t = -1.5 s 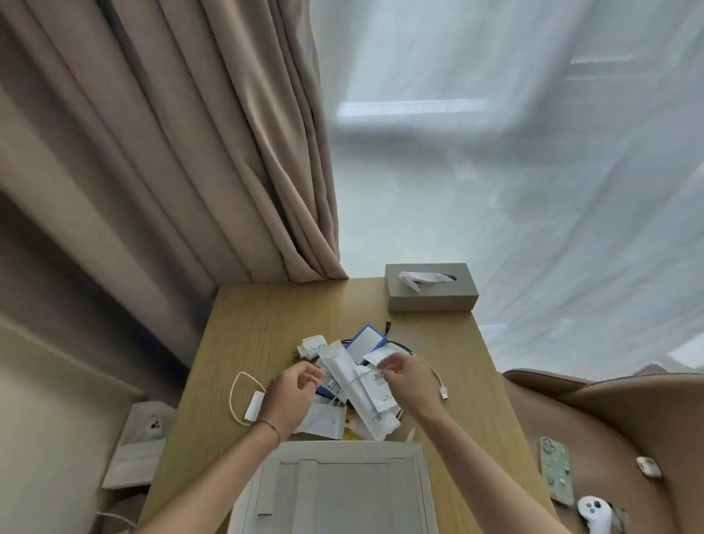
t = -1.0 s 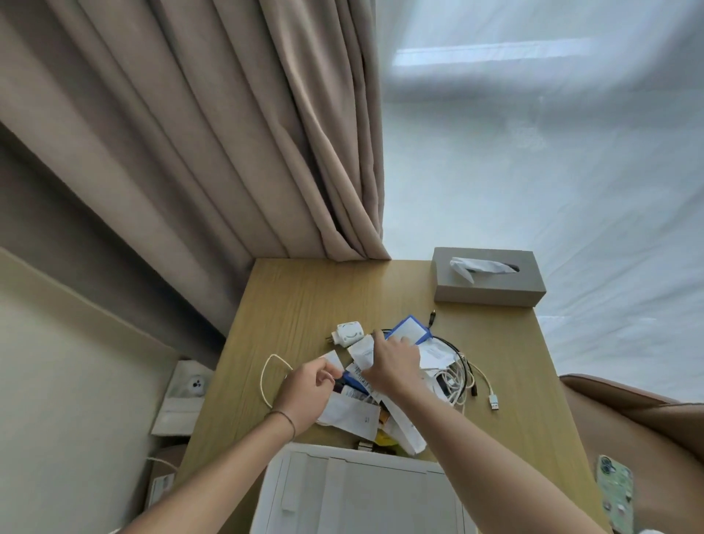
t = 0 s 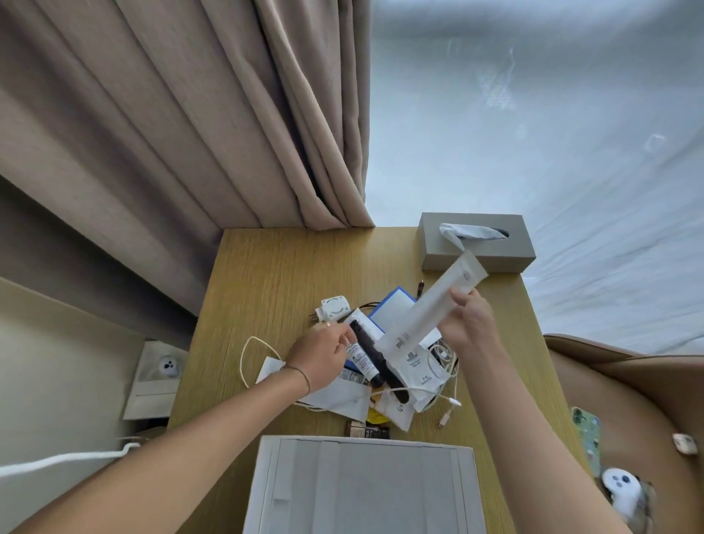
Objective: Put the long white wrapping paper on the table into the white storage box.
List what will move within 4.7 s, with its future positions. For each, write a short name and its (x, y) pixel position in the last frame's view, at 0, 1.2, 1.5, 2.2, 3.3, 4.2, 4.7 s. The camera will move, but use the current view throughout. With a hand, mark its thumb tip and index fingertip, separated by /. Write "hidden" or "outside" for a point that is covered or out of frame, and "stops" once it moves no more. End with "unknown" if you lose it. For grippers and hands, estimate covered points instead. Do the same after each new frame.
long white wrapped packet: (431, 305) (473, 355) (443, 382) (365, 519) (357, 525) stops
small white sachet: (421, 372) (416, 336) (369, 338) (283, 427) (332, 512) outside outside
left hand: (337, 342)/(352, 343) (396, 332)/(391, 338) (355, 328)/(358, 339) (273, 432)/(271, 415) (322, 526)/(317, 459) outside/(393, 528) (375, 514)/(384, 494)
right hand: (443, 295)/(446, 280) (477, 317)/(454, 327) (440, 353)/(427, 343) (356, 508)/(353, 497) (385, 505)/(391, 525) (422, 505)/(412, 507) (404, 466)/(391, 469)

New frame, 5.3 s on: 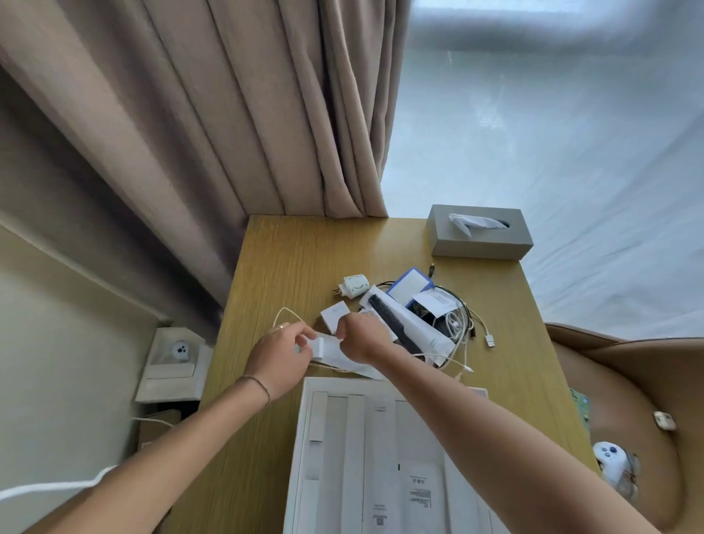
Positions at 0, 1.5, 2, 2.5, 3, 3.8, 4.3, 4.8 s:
long white wrapped packet: (339, 355) (468, 297) (479, 314) (483, 312) (447, 369) (410, 464) (410, 473) (398, 479)
long white wrapped packet: (411, 324) (423, 335) (423, 335) (429, 286) (389, 320) (359, 384) (379, 415) (413, 461)
left hand: (307, 342)/(317, 337) (415, 315)/(427, 312) (423, 326)/(430, 321) (426, 293)/(418, 289) (405, 316)/(393, 306) (373, 379)/(370, 358) (392, 405)/(391, 384) (418, 445)/(416, 427)
right hand: (353, 338)/(344, 337) (460, 288)/(466, 288) (476, 307)/(478, 300) (481, 308)/(485, 297) (448, 371)/(446, 354) (418, 465)/(413, 457) (421, 457)/(427, 456) (457, 416)/(462, 432)

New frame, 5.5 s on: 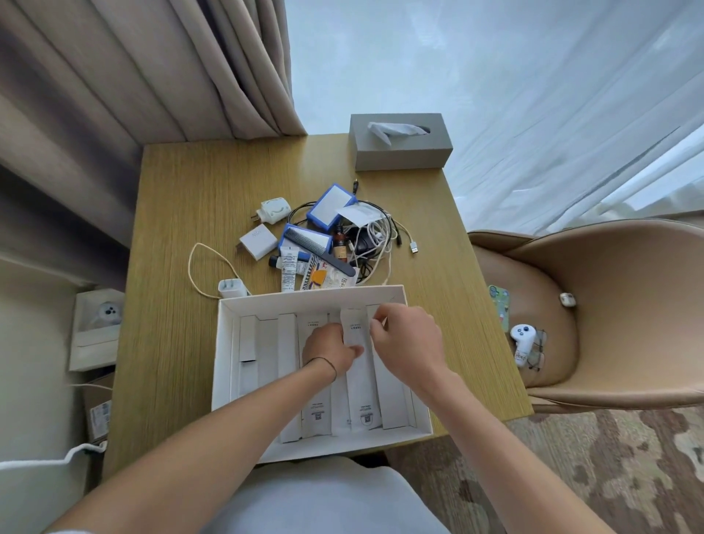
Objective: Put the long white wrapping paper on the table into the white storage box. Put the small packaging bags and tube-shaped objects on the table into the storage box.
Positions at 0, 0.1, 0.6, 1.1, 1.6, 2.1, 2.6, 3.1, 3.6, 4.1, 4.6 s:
small white sachet: (360, 214) (360, 214) (360, 214) (348, 212) (352, 203) (371, 192) (363, 232) (339, 320) (326, 396) stops
tea sachet with orange cup print: (326, 276) (326, 276) (326, 276) (326, 276) (326, 276) (336, 282) (335, 269) (298, 239) (279, 276) (301, 314) (320, 332)
left hand: (361, 346)/(352, 349) (361, 344)/(351, 347) (339, 290)/(347, 286) (310, 234)/(320, 233) (302, 264)/(312, 263) (343, 270)/(312, 265) (329, 256)/(316, 254) (278, 238)/(268, 227) (277, 305)/(271, 251) (301, 309)/(293, 297) (324, 325)/(316, 319)
right hand: (380, 320)/(379, 333) (376, 317)/(376, 332) (365, 239)/(361, 247) (354, 222)/(355, 205) (376, 214)/(370, 219) (388, 179)/(387, 185) (364, 229)/(374, 208) (336, 326)/(334, 305) (330, 394)/(331, 381) (319, 394)/(327, 364) (358, 361)/(357, 358)

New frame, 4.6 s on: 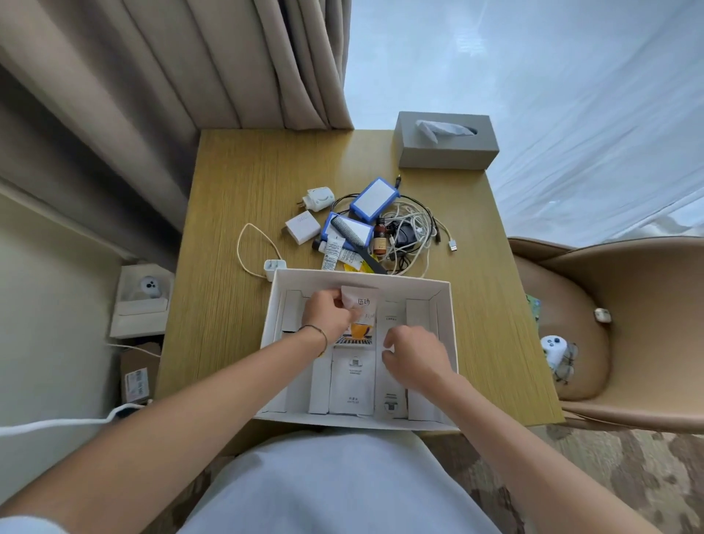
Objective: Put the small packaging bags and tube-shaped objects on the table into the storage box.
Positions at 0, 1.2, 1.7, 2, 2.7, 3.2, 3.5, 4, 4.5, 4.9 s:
white tube with black cap: (331, 254) (331, 254) (325, 268) (317, 237) (369, 215) (367, 242) (362, 309) (393, 390) (401, 390) (401, 377)
white tube with black cap: (350, 259) (350, 259) (348, 258) (347, 257) (345, 256) (321, 243) (306, 223) (343, 283) (366, 352) (382, 381)
left hand: (364, 309)/(356, 303) (320, 235)/(327, 233) (289, 234)/(296, 233) (292, 234)/(301, 235) (334, 257)/(339, 245) (310, 249)/(307, 244) (307, 229)/(300, 225) (350, 278)/(345, 276) (369, 349)/(369, 350) (386, 379)/(378, 379)
right hand: (395, 347)/(393, 344) (345, 228)/(336, 230) (332, 259)/(326, 260) (329, 241)/(328, 236) (361, 223)/(363, 227) (366, 256)/(360, 245) (369, 315)/(350, 299) (405, 373)/(399, 378) (411, 370)/(402, 375) (417, 336)/(393, 331)

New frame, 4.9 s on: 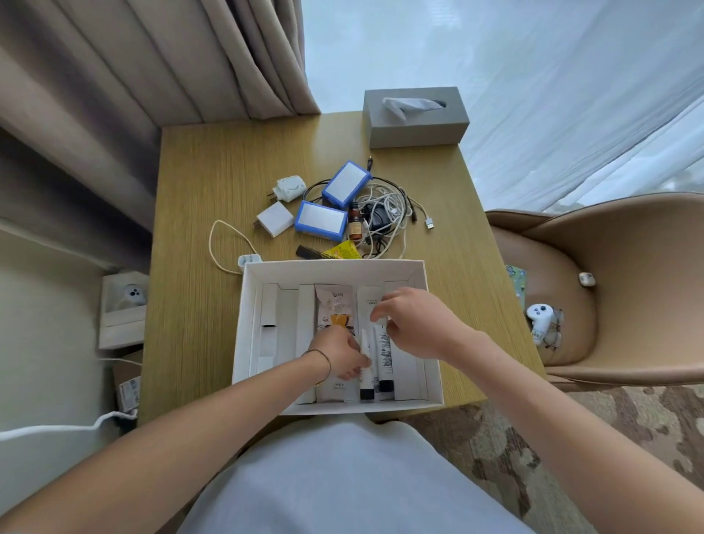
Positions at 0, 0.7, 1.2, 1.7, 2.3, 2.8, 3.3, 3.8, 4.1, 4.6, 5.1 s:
small brown bottle: (355, 225) (355, 225) (352, 216) (351, 210) (350, 203) (356, 246) (374, 305) (353, 301) (355, 307) stops
square white charger block: (275, 219) (275, 219) (275, 219) (275, 219) (280, 217) (274, 218) (250, 208) (305, 258) (338, 303) (364, 293) (368, 297)
left hand: (369, 363)/(360, 364) (346, 288)/(350, 293) (306, 223)/(313, 226) (272, 220)/(279, 223) (282, 224)/(268, 191) (279, 225)/(267, 198) (254, 203)/(233, 179) (301, 256)/(304, 242) (340, 300)/(340, 295) (390, 294)/(355, 287) (371, 298)/(356, 288)
right hand: (393, 317)/(370, 314) (375, 259)/(355, 259) (358, 212)/(356, 203) (349, 217)/(353, 197) (340, 194)/(341, 188) (341, 223)/(331, 213) (362, 297)/(366, 307) (349, 303)/(353, 304) (379, 288)/(367, 280) (402, 298)/(380, 290) (404, 294)/(384, 285)

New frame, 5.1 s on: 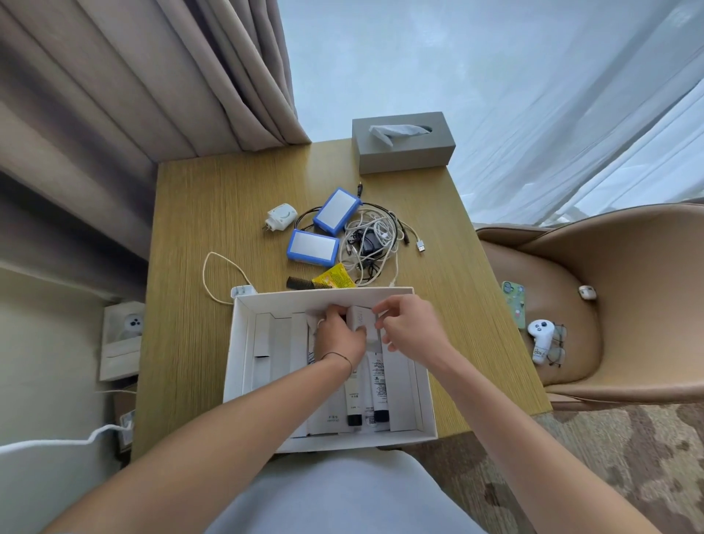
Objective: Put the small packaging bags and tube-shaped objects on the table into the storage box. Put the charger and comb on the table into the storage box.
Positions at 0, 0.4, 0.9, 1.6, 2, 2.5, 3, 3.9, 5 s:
white two-pin plug charger: (280, 217) (280, 217) (280, 217) (276, 217) (276, 227) (265, 220) (273, 245) (279, 402) (274, 414)
small white USB charger: (243, 292) (243, 292) (243, 292) (243, 292) (243, 292) (243, 292) (238, 275) (204, 296) hidden
left hand: (364, 325)/(348, 316) (362, 320)/(356, 321) (315, 274)/(325, 268) (230, 259)/(240, 254) (219, 279)/(230, 269) (247, 296)/(254, 273) (240, 277)/(242, 270) (205, 302)/(200, 270) (283, 342)/(281, 337)
right hand: (394, 322)/(374, 312) (390, 319)/(368, 309) (360, 256)/(343, 251) (287, 223)/(275, 205) (284, 233)/(273, 211) (243, 230)/(262, 218) (256, 244)/(260, 242) (263, 418)/(295, 411) (321, 377)/(307, 363)

